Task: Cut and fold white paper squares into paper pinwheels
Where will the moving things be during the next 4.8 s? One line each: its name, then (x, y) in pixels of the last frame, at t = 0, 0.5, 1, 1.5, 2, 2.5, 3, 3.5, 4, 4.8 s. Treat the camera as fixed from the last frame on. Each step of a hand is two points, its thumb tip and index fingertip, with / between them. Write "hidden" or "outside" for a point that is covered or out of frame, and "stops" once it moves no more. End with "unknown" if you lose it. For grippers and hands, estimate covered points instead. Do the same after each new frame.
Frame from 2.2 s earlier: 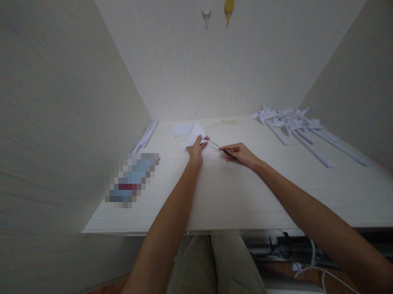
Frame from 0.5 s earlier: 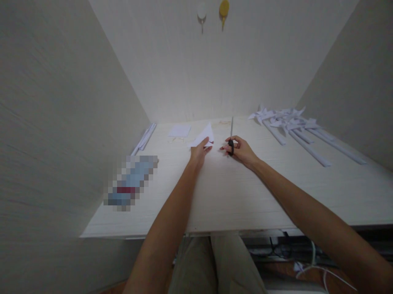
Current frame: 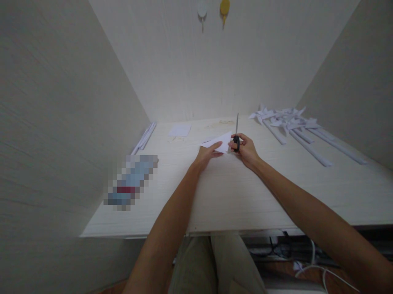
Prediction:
black-handled scissors: (236, 136) (239, 134) (245, 134) (239, 134) (236, 136) (232, 138) (233, 137) (233, 137) (235, 137) (220, 150)
folded white paper square: (221, 142) (222, 144) (215, 134) (215, 135) (212, 136) (210, 136) (212, 135) (214, 136) (213, 136) (189, 138)
left hand: (220, 142)/(220, 141) (212, 142)/(214, 139) (219, 141)/(216, 132) (222, 143)/(219, 137) (221, 142)/(219, 142) (219, 141)/(216, 140) (221, 142)/(219, 141) (222, 143)/(220, 143) (222, 142)/(220, 143) (198, 137)/(197, 136)
right hand: (228, 144)/(232, 138) (232, 142)/(234, 135) (236, 134)/(238, 135) (229, 142)/(234, 136) (227, 144)/(231, 138) (223, 150)/(227, 140) (223, 147)/(228, 139) (224, 146)/(228, 139) (225, 145)/(229, 139) (220, 153)/(216, 153)

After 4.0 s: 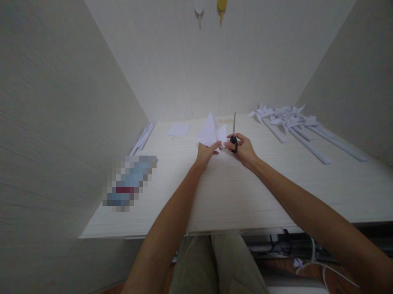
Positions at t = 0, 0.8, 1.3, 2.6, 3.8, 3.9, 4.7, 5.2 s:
black-handled scissors: (234, 136) (219, 149) (220, 149) (219, 149) (219, 147) (223, 142) (237, 133) (239, 132)
folded white paper square: (212, 135) (188, 138) (189, 137) (187, 136) (185, 134) (191, 132) (219, 137) (223, 143)
left hand: (221, 141)/(219, 142) (197, 136)/(196, 136) (199, 137)/(197, 135) (200, 137)/(197, 136) (197, 136)/(194, 135) (203, 136)/(200, 135) (216, 137)/(215, 139) (227, 146)/(225, 140)
right hand: (224, 144)/(228, 138) (220, 152)/(216, 152) (220, 153)/(215, 152) (220, 152)/(215, 153) (220, 153)/(217, 150) (221, 149)/(219, 145) (229, 140)/(233, 134) (232, 139)/(234, 133)

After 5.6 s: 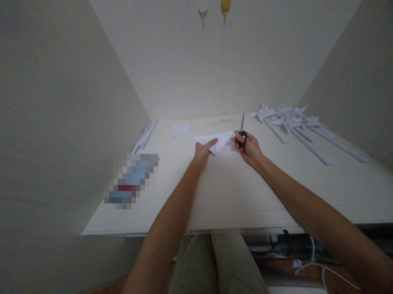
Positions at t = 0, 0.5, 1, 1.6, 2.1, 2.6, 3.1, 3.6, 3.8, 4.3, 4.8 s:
black-handled scissors: (242, 131) (239, 133) (241, 133) (231, 136) (230, 137) (232, 136) (231, 137) (232, 136) (231, 136) (224, 143) (220, 149)
folded white paper square: (217, 140) (220, 142) (221, 143) (215, 138) (216, 139) (217, 138) (217, 139) (217, 140) (217, 139) (199, 137) (193, 139)
left hand: (219, 139)/(215, 137) (224, 142)/(221, 139) (226, 143)/(225, 141) (219, 140)/(218, 141) (219, 140)/(218, 140) (220, 140)/(219, 140) (221, 140)/(221, 142) (223, 142)/(222, 144) (222, 142)/(222, 145) (205, 135)/(204, 134) (198, 135)/(198, 135)
right hand: (235, 135)/(236, 133) (230, 140)/(234, 134) (232, 139)/(236, 134) (225, 146)/(227, 138) (224, 150)/(226, 139) (224, 147)/(227, 139) (224, 146)/(228, 139) (223, 148)/(228, 139) (224, 147)/(228, 139) (222, 150)/(221, 144) (221, 154)/(219, 151)

